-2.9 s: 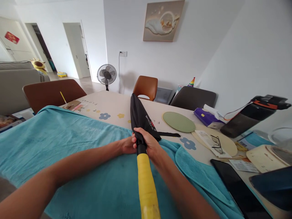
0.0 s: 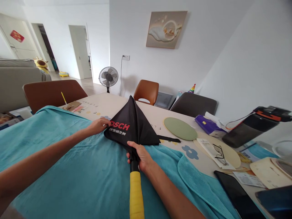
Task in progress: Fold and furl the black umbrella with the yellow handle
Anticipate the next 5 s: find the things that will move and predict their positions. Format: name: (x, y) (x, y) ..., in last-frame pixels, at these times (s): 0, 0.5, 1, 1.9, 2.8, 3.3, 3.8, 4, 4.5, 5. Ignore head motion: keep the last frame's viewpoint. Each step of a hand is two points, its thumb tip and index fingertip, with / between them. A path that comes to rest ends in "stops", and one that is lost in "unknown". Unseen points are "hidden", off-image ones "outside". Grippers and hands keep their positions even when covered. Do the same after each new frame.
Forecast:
black umbrella with yellow handle: (134, 135) (138, 131) (139, 131) (136, 135) (138, 136) (138, 134) (137, 134) (136, 134) stops
left hand: (107, 126)/(110, 129) (126, 133)/(126, 136) (142, 138)/(143, 134) (152, 128)/(156, 129) (153, 123)/(155, 124) (128, 115)/(131, 115) (118, 117)/(120, 116) (118, 114)/(120, 112) (117, 118)/(117, 118) (116, 118)/(116, 119)
right hand: (128, 142)/(132, 146) (135, 135)/(135, 139) (134, 135)/(132, 140) (129, 143)/(131, 145) (130, 143)/(132, 146) (130, 143)/(132, 145) (130, 144)/(132, 145) (130, 146)/(134, 146) (131, 143)/(134, 145) unknown

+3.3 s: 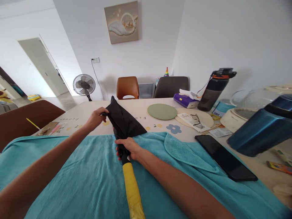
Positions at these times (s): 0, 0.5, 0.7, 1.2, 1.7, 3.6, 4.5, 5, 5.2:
left hand: (106, 117)/(109, 115) (97, 122)/(98, 121) (95, 119)/(96, 117) (96, 124)/(97, 124) (95, 124)/(96, 125) (117, 126)/(115, 124) (119, 121)/(122, 125) stops

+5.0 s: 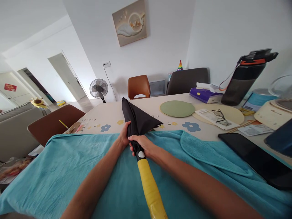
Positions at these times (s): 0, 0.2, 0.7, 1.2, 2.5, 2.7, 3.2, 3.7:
left hand: (131, 121)/(137, 125) (133, 121)/(135, 124) (131, 123)/(136, 126) (130, 121)/(130, 127) (122, 114)/(126, 110) (118, 113)/(123, 109) (111, 119)/(114, 114) (110, 132)/(111, 132)

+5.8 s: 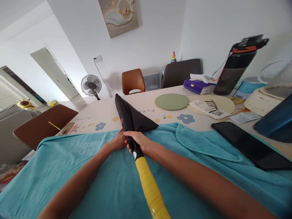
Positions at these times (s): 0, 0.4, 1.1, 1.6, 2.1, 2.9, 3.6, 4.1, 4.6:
black umbrella with yellow handle: (130, 127) (128, 131) (130, 129) (128, 129) (127, 129) (132, 128) (133, 127) (134, 120) (131, 119)
left hand: (127, 140)/(130, 140) (124, 123)/(129, 121) (144, 116)/(148, 117) (114, 123)/(117, 122) (106, 132)/(109, 136) (116, 134)/(121, 136) (131, 120)/(130, 116) (128, 119)/(131, 117) (129, 124)/(130, 120)
right hand: (124, 134)/(125, 138) (123, 138)/(125, 141) (124, 139)/(126, 140) (124, 138)/(126, 141) (125, 140)/(125, 143) (127, 135)/(129, 140) (128, 132)/(130, 136) (132, 121)/(130, 128) (132, 119)/(131, 126)

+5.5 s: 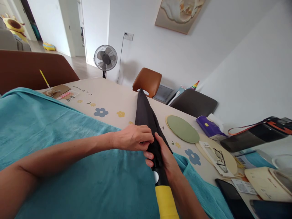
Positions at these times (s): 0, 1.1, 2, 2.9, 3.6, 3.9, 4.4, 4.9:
black umbrella with yellow handle: (151, 135) (146, 136) (144, 138) (144, 139) (143, 138) (143, 136) stops
left hand: (148, 141)/(149, 144) (142, 148)/(142, 148) (142, 125)/(140, 129) (171, 127)/(173, 131) (132, 108)/(136, 109) (128, 118)/(135, 119) (121, 121)/(124, 126) (130, 134)/(127, 135)
right hand: (152, 133)/(148, 142) (143, 141)/(137, 147) (137, 143)/(135, 151) (137, 143)/(136, 150) (136, 144)/(136, 151) (136, 144)/(135, 151) (137, 144)/(136, 152) (143, 137)/(137, 148)

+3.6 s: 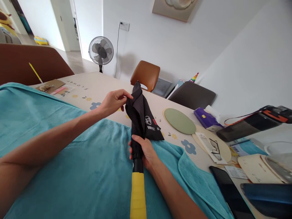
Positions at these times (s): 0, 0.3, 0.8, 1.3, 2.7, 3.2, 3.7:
black umbrella with yellow handle: (139, 129) (139, 127) (138, 127) (139, 126) (139, 126) (139, 127) (125, 122)
left hand: (127, 100)/(131, 100) (123, 110)/(130, 111) (117, 113)/(120, 119) (127, 126)/(124, 128) (141, 111)/(146, 118) unknown
right hand: (132, 135)/(132, 142) (132, 136)/(131, 142) (133, 135)/(132, 143) (139, 129)/(133, 139) (136, 130)/(130, 136) (135, 132)/(130, 142) (154, 124)/(146, 126)

